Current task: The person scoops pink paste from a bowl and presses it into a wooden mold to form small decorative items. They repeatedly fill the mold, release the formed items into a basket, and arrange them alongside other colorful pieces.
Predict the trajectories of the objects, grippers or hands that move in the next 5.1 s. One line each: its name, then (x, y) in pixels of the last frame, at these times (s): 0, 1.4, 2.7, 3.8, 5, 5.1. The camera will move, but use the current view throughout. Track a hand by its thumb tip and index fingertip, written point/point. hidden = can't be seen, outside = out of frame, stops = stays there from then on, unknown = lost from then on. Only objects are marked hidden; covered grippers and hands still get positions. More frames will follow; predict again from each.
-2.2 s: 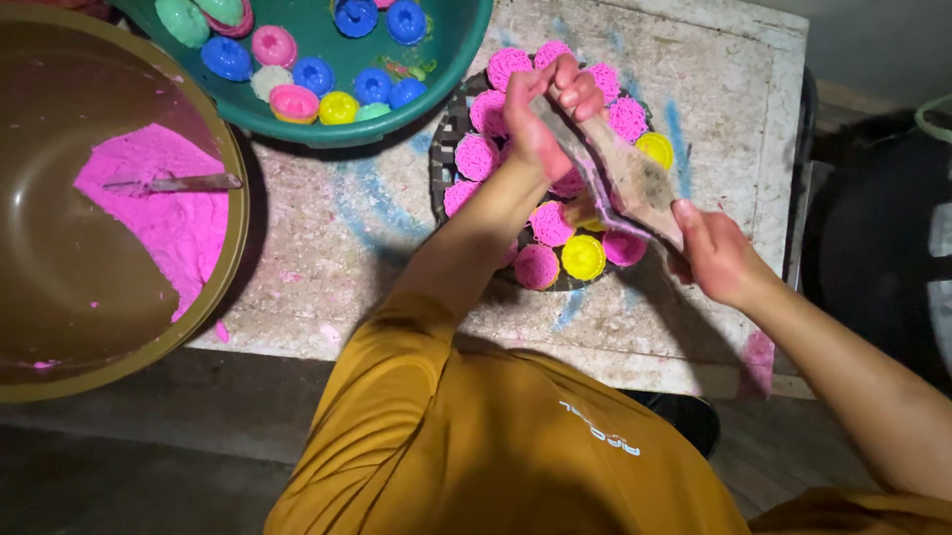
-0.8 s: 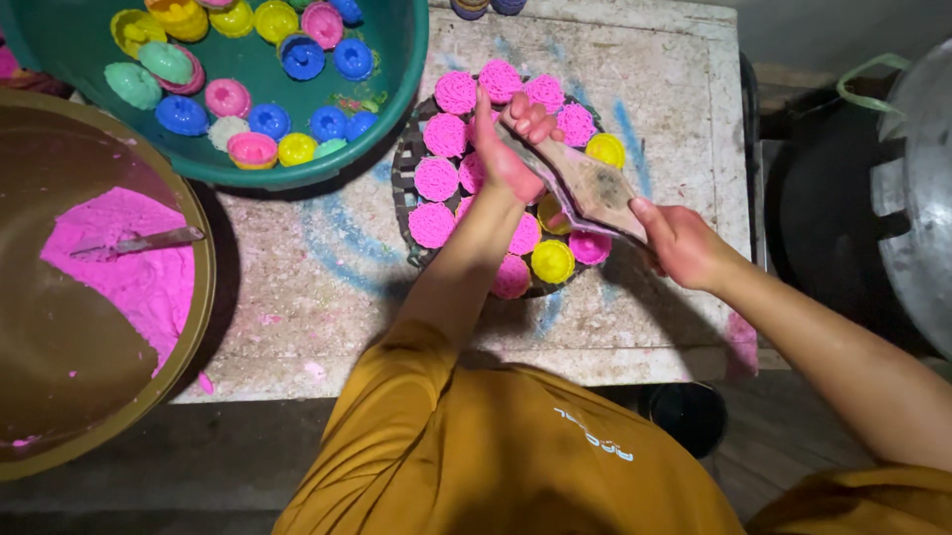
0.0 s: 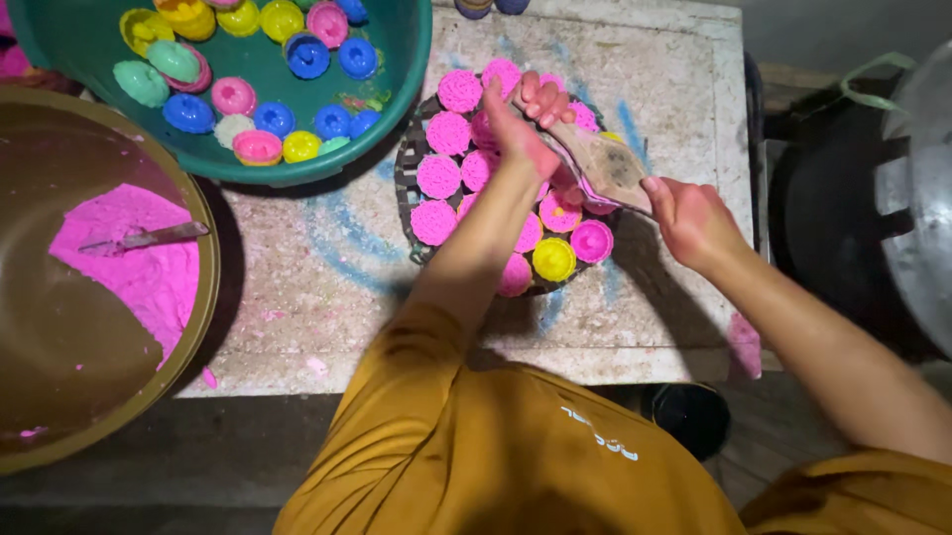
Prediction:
wooden dough press with brass nozzle: (601, 166) (724, 249) outside outside outside outside
wooden-handled spatula: (146, 239) (146, 239) (146, 239) (125, 213) (48, 246) (45, 219)
left hand: (498, 71)/(528, 98) (542, 231)/(554, 197) outside outside outside outside
right hand: (652, 178)/(661, 208) (747, 298)/(699, 285) outside/(204, 525) (110, 215)/(96, 211) outside outside

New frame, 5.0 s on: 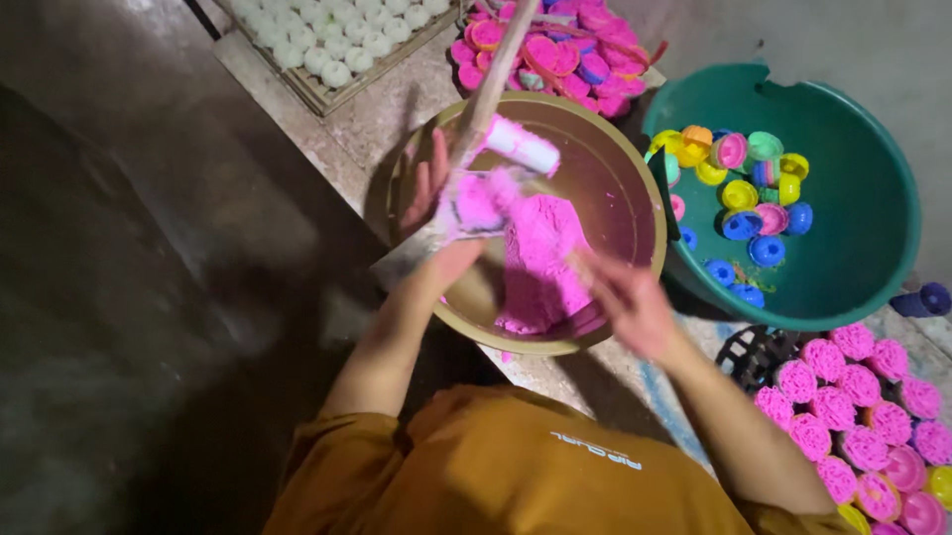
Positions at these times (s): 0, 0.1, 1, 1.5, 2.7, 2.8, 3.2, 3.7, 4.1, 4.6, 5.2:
wooden dough press with brass nozzle: (470, 201) (488, 199) (492, 226) (427, 173) outside outside outside outside outside outside outside
wooden-handled spatula: (558, 245) (566, 229) (649, 269) (652, 240) (520, 240) stops
left hand: (495, 205)/(439, 137) (509, 210)/(441, 135) (504, 253)/(504, 207) (457, 199)/(448, 167) outside outside outside outside outside outside (849, 489)/(906, 488)
right hand: (580, 282)/(570, 251) (581, 265)/(578, 233) (645, 313)/(625, 282) (656, 285)/(639, 259) outside outside outside outside outside outside outside

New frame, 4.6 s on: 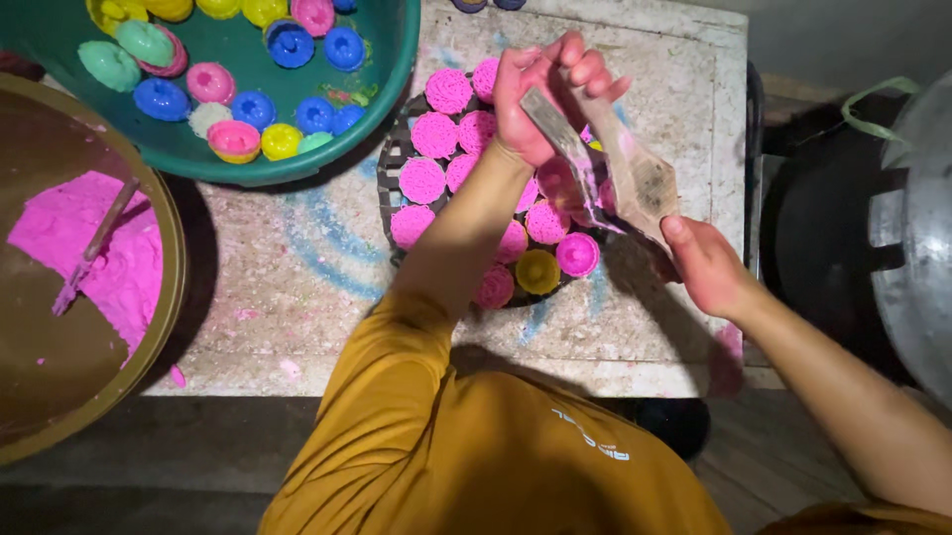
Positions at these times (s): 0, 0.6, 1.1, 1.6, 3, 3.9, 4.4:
wooden dough press with brass nozzle: (625, 181) (678, 179) (615, 249) (588, 230) (607, 219) outside outside
left hand: (530, 54)/(563, 68) (527, 216)/(555, 181) (489, 130)/(531, 148) (492, 138)/(507, 152) (529, 206)/(541, 194) outside outside
right hand: (677, 217)/(657, 257) (714, 226)/(668, 254) (668, 264)/(645, 318) (640, 256)/(640, 287) (660, 258)/(645, 284) outside/(330, 533) outside

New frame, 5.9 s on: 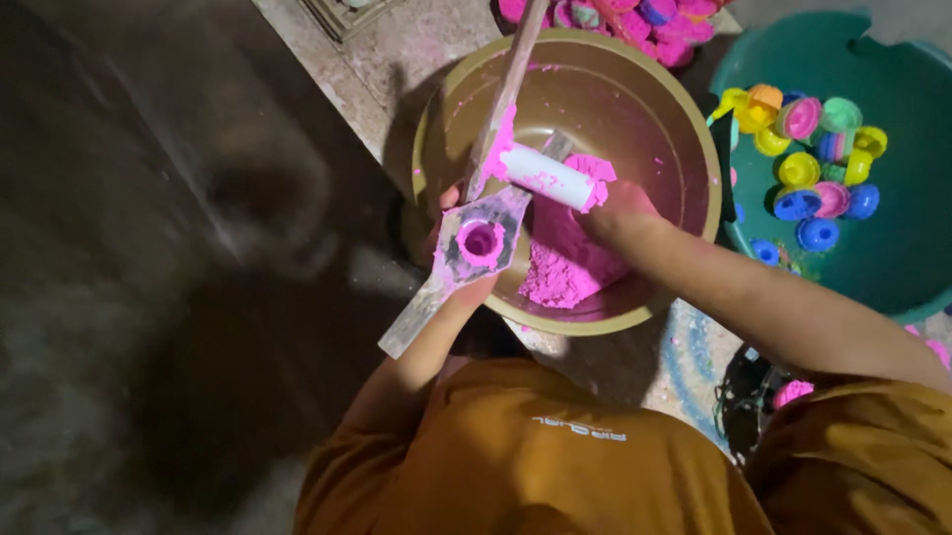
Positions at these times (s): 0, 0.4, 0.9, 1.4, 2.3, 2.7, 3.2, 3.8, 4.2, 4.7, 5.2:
wooden dough press with brass nozzle: (480, 223) (471, 198) (574, 236) (553, 220) (499, 197) (550, 218) (507, 160) (508, 101) (779, 339) outside outside
wooden-handled spatula: (580, 175) (618, 249) (641, 240) (624, 237) (649, 240) (625, 262) (561, 235) (590, 245) (584, 274) stops
left hand: (446, 194)/(475, 176) (504, 190)/(472, 155) (563, 265)/(574, 202) (554, 247)/(552, 186) (511, 225)/(499, 154) (556, 235)/(561, 175) (530, 173)/(496, 108) (530, 136)/(496, 84) (660, 379)/(663, 404) outside outside
right hand: (584, 213)/(592, 207) (646, 270)/(626, 254) (670, 275)/(662, 266) (676, 289)/(657, 249) (752, 311)/(713, 258) (604, 271)/(597, 247) (581, 269)/(577, 205) (625, 282)/(614, 236) outside/(935, 250) outside outside

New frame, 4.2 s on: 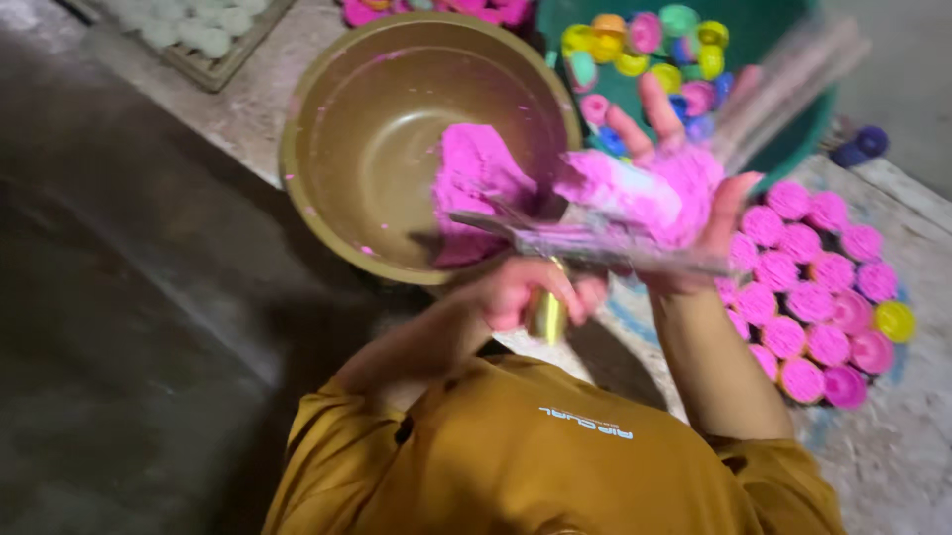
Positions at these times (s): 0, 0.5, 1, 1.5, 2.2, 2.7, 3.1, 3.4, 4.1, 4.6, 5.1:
wooden dough press with brass nozzle: (640, 223) (801, 479) outside outside outside (871, 425) (927, 414) (871, 381) (871, 373) (876, 365) (889, 371)
round black tray of mold cups: (803, 294) (803, 294) (803, 294) (818, 327) (765, 307) stops
left hand: (562, 294)/(575, 317) (766, 486)/(776, 442) outside/(834, 501) (779, 370)/(789, 324) (676, 282)/(687, 243) (872, 280)/(920, 281) (889, 288)/(929, 290) (819, 254)/(849, 264) (821, 248)/(847, 261) (832, 237)/(857, 253) (846, 243)/(892, 274)
right hand: (753, 200)/(736, 107) outside outside outside/(919, 479) outside outside/(834, 466) outside/(883, 471) (925, 443)/(848, 457) (913, 429)/(859, 460) (909, 422)/(863, 457) (936, 427)/(872, 444)

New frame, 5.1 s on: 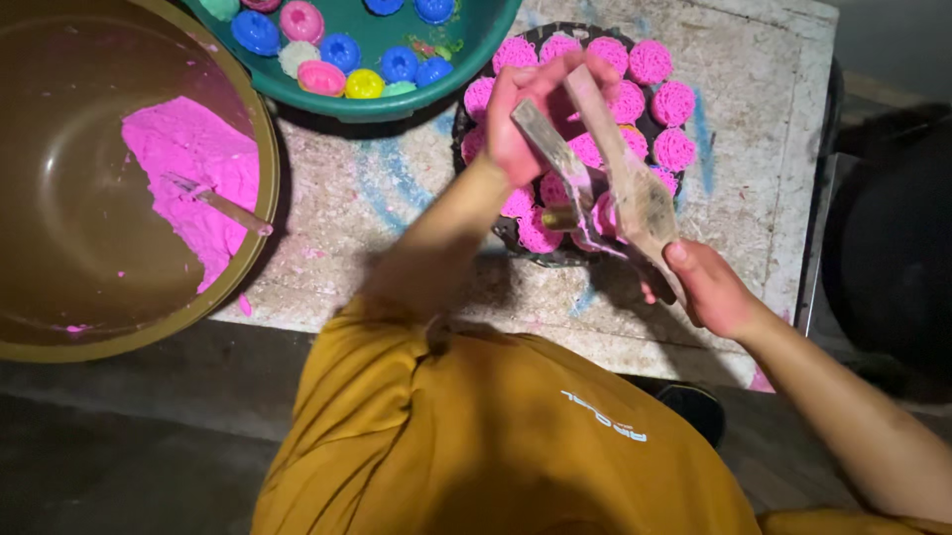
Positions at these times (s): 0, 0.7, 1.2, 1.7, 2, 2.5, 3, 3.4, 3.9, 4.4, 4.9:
wooden dough press with brass nozzle: (622, 205) (649, 236) (659, 223) (653, 220) (652, 203) (662, 206) (676, 211) (718, 178) (467, 498) (154, 526) outside
left hand: (532, 76)/(587, 95) (545, 113)/(632, 104) (583, 103)/(605, 131) (586, 109)/(603, 131) (583, 92)/(600, 118) (592, 91)/(607, 115) (602, 143)/(627, 177) (579, 235)/(603, 198) (485, 427)/(490, 405) (124, 458)/(135, 451) outside
right hand: (676, 245)/(644, 276) (706, 264)/(656, 294) (712, 258)/(694, 300) (705, 252)/(697, 295) (697, 244)/(690, 280) (709, 240)/(705, 281) (727, 257)/(713, 282) (764, 240)/(723, 248) outside/(547, 454) outside/(222, 519) outside

